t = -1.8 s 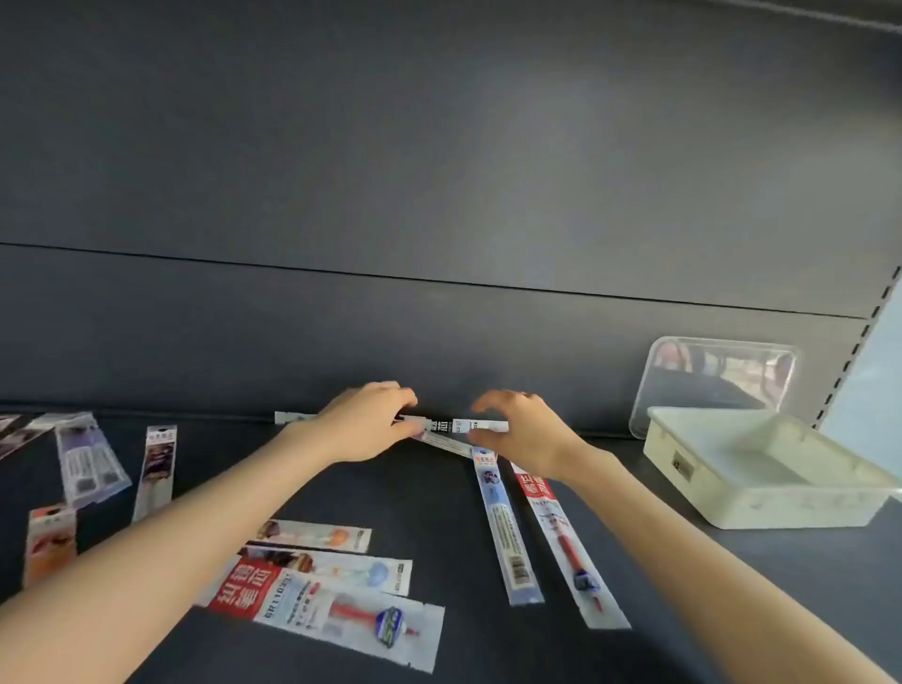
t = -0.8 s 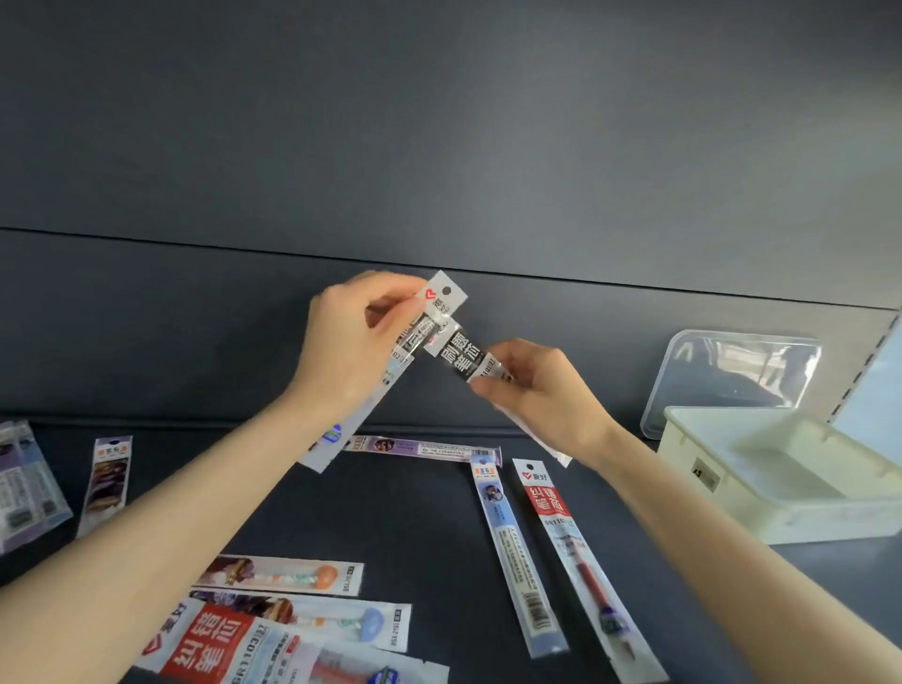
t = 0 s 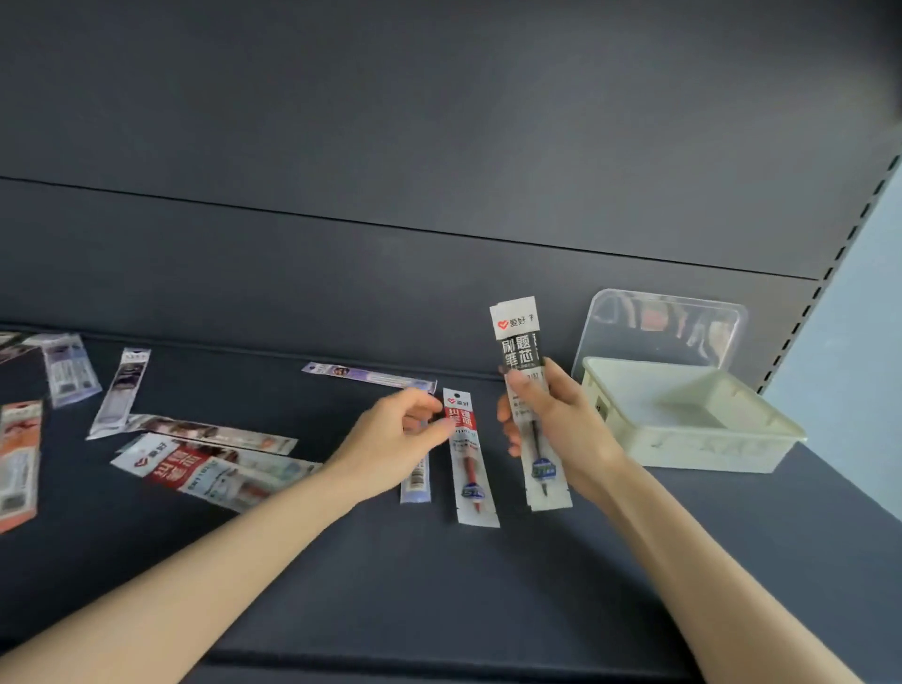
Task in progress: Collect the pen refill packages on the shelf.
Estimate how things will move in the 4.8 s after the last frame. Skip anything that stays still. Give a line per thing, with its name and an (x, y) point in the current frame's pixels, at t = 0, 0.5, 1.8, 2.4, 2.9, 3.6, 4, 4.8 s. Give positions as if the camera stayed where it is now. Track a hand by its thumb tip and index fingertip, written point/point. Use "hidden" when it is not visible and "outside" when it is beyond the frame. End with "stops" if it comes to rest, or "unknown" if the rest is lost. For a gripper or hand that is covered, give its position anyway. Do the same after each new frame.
bundle of pen refill packages: (530, 403) (521, 419) (488, 414) (463, 388) (400, 344) (345, 402) (355, 406) (364, 319)
red-label refill package: (469, 458) (425, 458) (485, 414) (470, 384) (406, 341) (348, 393) (361, 401) (368, 313)
narrow blue refill package: (417, 454) hidden (430, 398) (452, 382) (397, 347) (351, 407) (359, 410) (365, 322)
narrow purple refill package: (369, 375) (369, 375) (369, 375) (391, 381) (372, 402) hidden hidden hidden
red-label refill package: (204, 477) (204, 477) (204, 477) (204, 477) (204, 477) (222, 478) (221, 452) (243, 324)
narrow blue refill package: (240, 460) (240, 460) (240, 460) (240, 460) (240, 460) (240, 460) (239, 435) (236, 384)
narrow orange refill package: (211, 433) (211, 433) (211, 433) (211, 433) (211, 433) (211, 433) (214, 399) (218, 329)
left hand: (457, 415)/(451, 402) (442, 455)/(425, 407) (435, 383)/(437, 369) (362, 379)/(364, 365) (334, 379)/(335, 382) (230, 474)/(272, 406) (253, 450)/(247, 440) (288, 351)/(297, 349)
right hand: (507, 371)/(503, 378) (495, 385)/(485, 407) (460, 391)/(443, 410) (430, 390)/(427, 389) (364, 346)/(372, 360) (300, 410)/(324, 419) (309, 406)/(326, 424) (316, 302)/(318, 305)

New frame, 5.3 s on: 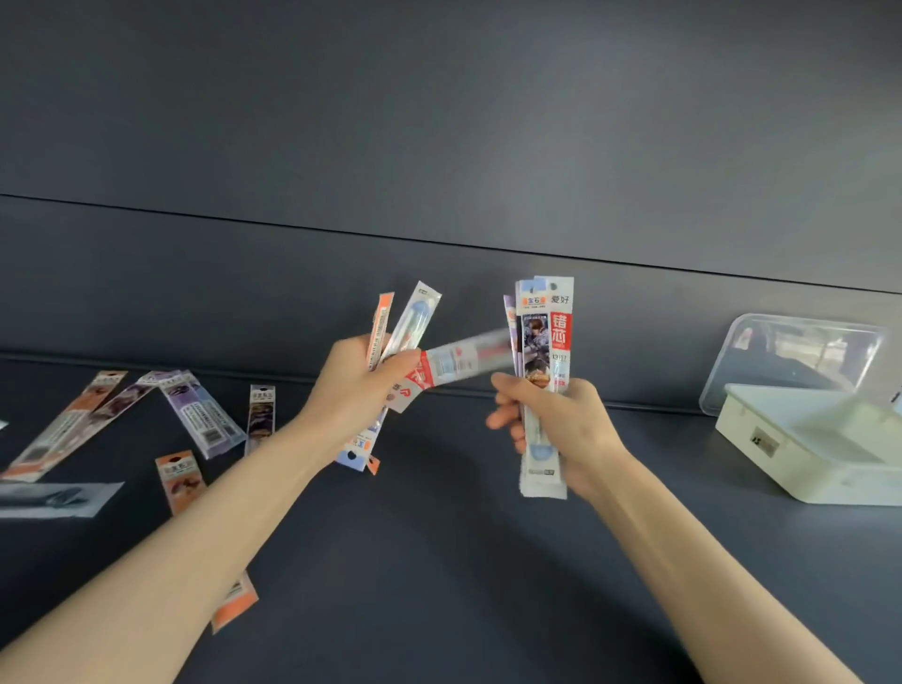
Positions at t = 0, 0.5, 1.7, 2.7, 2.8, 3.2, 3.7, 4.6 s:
bundle of pen refill packages: (543, 386) (517, 372) (550, 380) (563, 373) (573, 373) (556, 386) (593, 370) (468, 409)
narrow blue refill package: (537, 386) (510, 379) hidden hidden hidden hidden hidden hidden
red-label refill package: (454, 362) (458, 421) (540, 374) (556, 367) (567, 369) (552, 382) (592, 368) hidden
narrow blue refill package: (390, 372) (397, 400) (444, 371) (448, 361) (451, 360) (446, 364) (487, 358) (442, 411)
narrow orange refill package: (376, 374) (381, 380) (372, 395) (440, 376) (441, 376) (434, 378) (474, 396) (470, 413)
left hand: (418, 346)/(417, 359) (445, 386)/(429, 404) (410, 333)/(405, 338) (418, 341)/(413, 338) (418, 343)/(413, 337) (419, 346)/(404, 344) (440, 406)/(449, 402) (515, 376)/(505, 349)
right hand: (493, 380)/(496, 397) (476, 424)/(488, 405) (492, 388)/(502, 384) (501, 370)/(519, 368) (512, 367)/(528, 366) (499, 380)/(509, 376) (547, 332)/(544, 345) (419, 450)/(418, 423)

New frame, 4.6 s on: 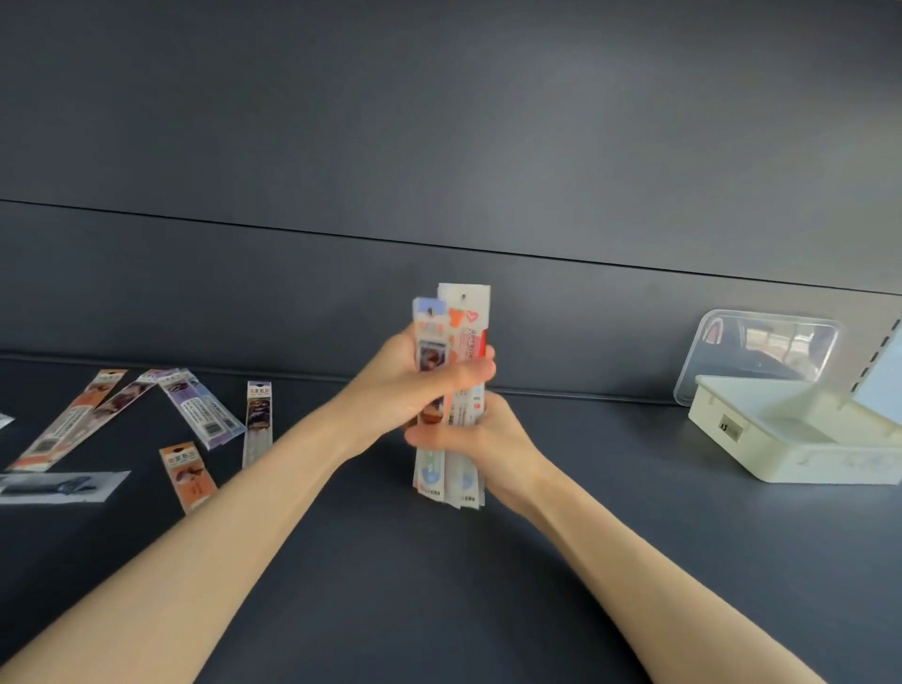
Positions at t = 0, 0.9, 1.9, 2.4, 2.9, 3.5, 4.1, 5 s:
bundle of pen refill packages: (454, 396) (296, 365) (272, 357) (259, 338) (198, 346) (175, 348) (175, 332) (207, 483)
narrow purple refill package: (258, 429) (258, 429) (234, 415) (198, 371) (180, 371) hidden hidden hidden
narrow purple refill package: (199, 408) (199, 408) (174, 436) (179, 350) hidden hidden hidden hidden
narrow blue refill package: (214, 403) (214, 403) (186, 423) (167, 329) (166, 312) hidden hidden hidden
narrow orange refill package: (206, 515) (206, 515) (206, 515) (206, 515) (206, 515) (206, 515) (206, 515) (196, 552)
left hand: (496, 365)/(488, 341) (196, 399)/(212, 377) (195, 419)/(197, 371) (166, 356)/(179, 339) (149, 344)/(164, 310) (199, 328)/(211, 301) (201, 314)/(212, 314) (81, 603)/(91, 585)
right hand: (409, 435)/(409, 410) (248, 388)/(257, 393) (233, 402)/(245, 385) (187, 362)/(218, 349) (160, 390)/(167, 346) (135, 405)/(162, 361) (129, 380)/(133, 358) (127, 556)/(136, 525)

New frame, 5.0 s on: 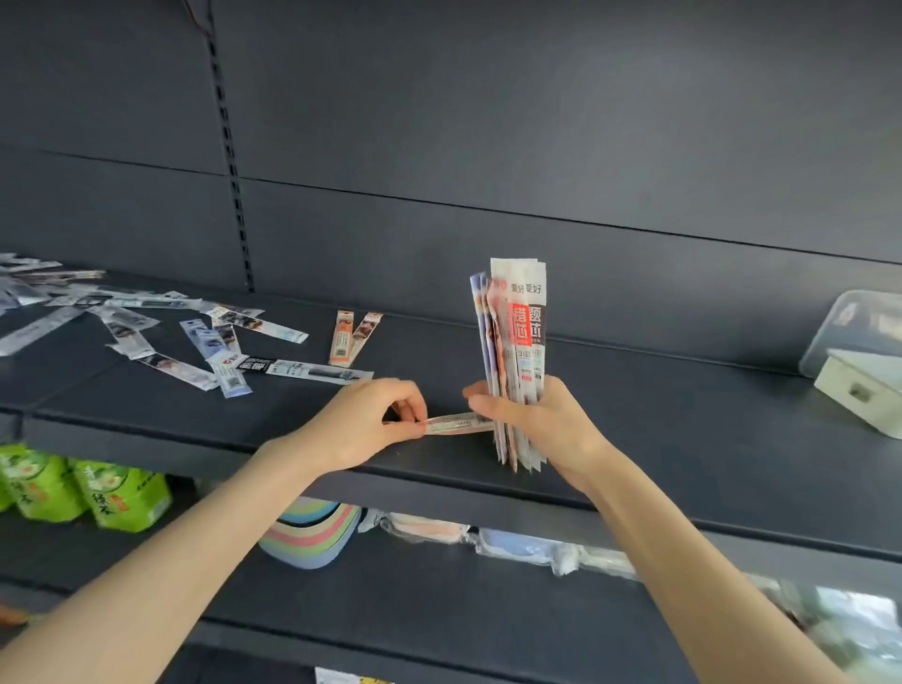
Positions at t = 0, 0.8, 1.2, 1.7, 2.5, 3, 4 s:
bundle of pen refill packages: (513, 364) (344, 295) (379, 290) (394, 289) (354, 271) (345, 282) (332, 302)
narrow orange refill package: (458, 423) (321, 303) hidden hidden hidden hidden hidden
narrow orange refill package: (341, 338) (341, 338) (341, 338) (332, 343) (349, 265) (337, 288) (331, 313)
narrow orange refill package: (358, 340) (358, 340) (358, 340) (345, 339) (346, 265) hidden hidden
left hand: (426, 431)/(431, 422) (316, 277)/(313, 265) (321, 361)/(349, 325) (349, 340)/(352, 324) (335, 260)/(334, 242) (366, 259)/(372, 240) (265, 359)/(276, 333)
right hand: (471, 400)/(468, 386) (306, 325)/(310, 296) (349, 315)/(354, 312) (363, 304)/(373, 302) (323, 295)/(327, 276) (315, 313)/(322, 292) (298, 336)/(299, 313)

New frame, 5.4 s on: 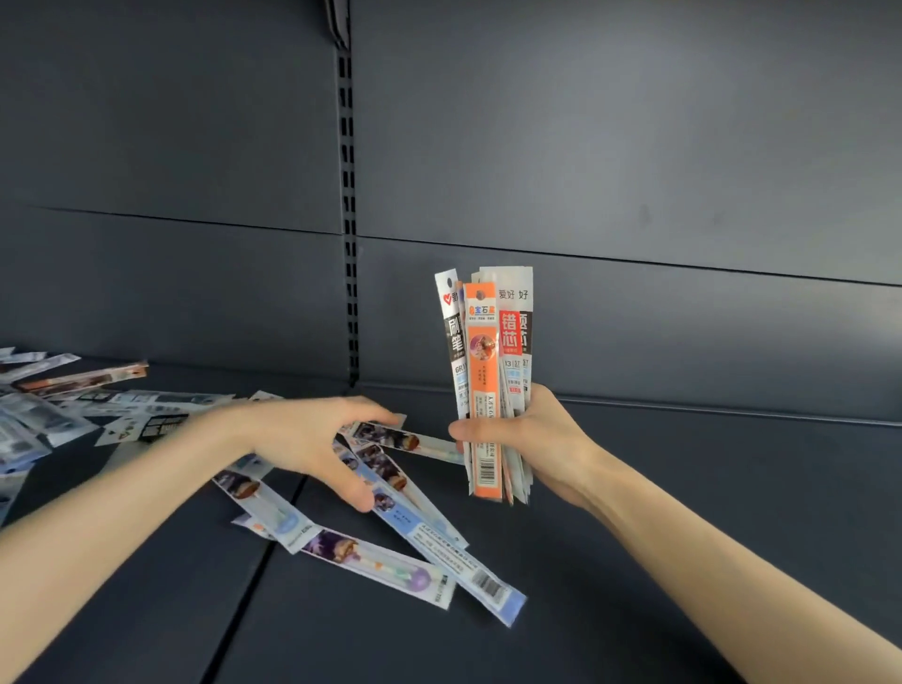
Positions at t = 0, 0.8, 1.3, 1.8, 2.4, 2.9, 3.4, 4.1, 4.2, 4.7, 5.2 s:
bundle of pen refill packages: (490, 384) (442, 384) (471, 382) (627, 372) (633, 395) (654, 397) (620, 397) (583, 404) (572, 412) (556, 407) (545, 404)
narrow orange refill package: (483, 389) (423, 384) (450, 385) (618, 371) (635, 399) (650, 394) (617, 399) (592, 408) (580, 426) (555, 422) (547, 418)
black-label refill package: (458, 369) (415, 375) (440, 377) (586, 349) (595, 371) (595, 372) (595, 373) hidden hidden hidden hidden
narrow blue refill package: (440, 547) (429, 548) (461, 480) (570, 417) (581, 430) (534, 413) (529, 380) hidden hidden hidden hidden
narrow blue refill package: (383, 494) (381, 483) (455, 437) (543, 382) (569, 388) (500, 356) (532, 356) hidden hidden hidden hidden
narrow cartoon-print refill package: (402, 487) (397, 496) (403, 472) (536, 417) (547, 406) (483, 380) (532, 399) hidden hidden hidden hidden
narrow cartoon-print refill package: (406, 441) (391, 457) hidden hidden hidden hidden hidden hidden hidden hidden hidden
left hand: (379, 505)/(411, 417) (379, 479)/(382, 458) (415, 429)/(413, 422) (555, 355)/(471, 283) (561, 373)/(575, 368) (494, 340)/(507, 349) (532, 355)/(546, 359) (635, 379)/(614, 337) (623, 395)/(614, 353) (592, 389)/(587, 356) (559, 389)/(569, 372)
right hand: (446, 426)/(453, 384) (395, 426)/(401, 403) (429, 447)/(424, 419) (559, 419)/(557, 387) (573, 425)/(573, 401) (592, 407)/(602, 387) (563, 427)/(567, 405) (535, 457)/(520, 409) (525, 464)/(515, 419) (504, 450)/(498, 423) (503, 442)/(498, 406)

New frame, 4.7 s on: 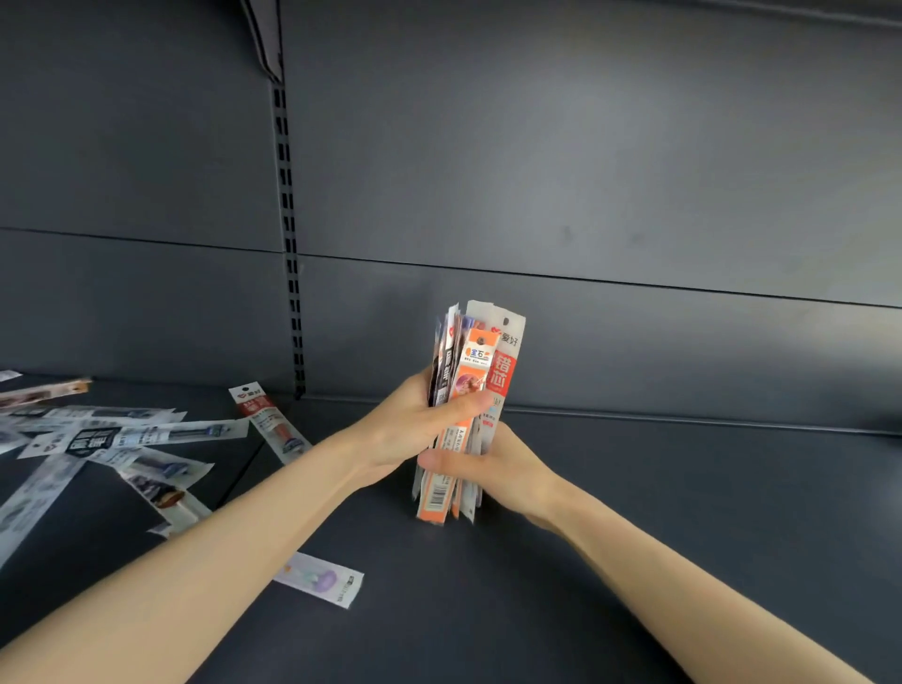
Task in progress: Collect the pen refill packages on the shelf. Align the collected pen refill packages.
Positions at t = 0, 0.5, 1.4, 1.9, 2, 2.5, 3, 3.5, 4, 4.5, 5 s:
bundle of pen refill packages: (468, 412) (459, 409) (456, 475) (456, 473) (455, 475) (441, 471) stops
narrow orange refill package: (458, 424) (452, 421) (469, 456) (465, 462) (463, 465) (415, 469) hidden hidden hidden hidden hidden
narrow purple refill package: (261, 560) (261, 560) (261, 560) (261, 560) (261, 560) (261, 560) (204, 528) (232, 433) (217, 393) (233, 379) (252, 366)
narrow blue refill package: (169, 501) (169, 501) (169, 501) (169, 501) (169, 501) (169, 501) (148, 502) (112, 384) (92, 331) (123, 355) (240, 348)
left hand: (497, 393)/(500, 364) (469, 394)/(481, 379) (433, 420)/(407, 435) (428, 416)/(421, 406) (403, 411)/(399, 407) (174, 487)/(184, 486) (150, 512)/(162, 505) (114, 385)/(123, 406) (101, 333)/(108, 323) (97, 357)/(97, 347) (149, 408)/(155, 400)
right hand: (419, 453)/(414, 428) (420, 446)/(417, 412) (450, 436)/(462, 420) (467, 412)/(470, 402) (459, 407)/(456, 399) (230, 510)/(253, 496) (195, 532)/(195, 522) (192, 406)/(184, 388) (187, 351)/(186, 349) (200, 345)/(203, 345) (238, 319)/(221, 338)

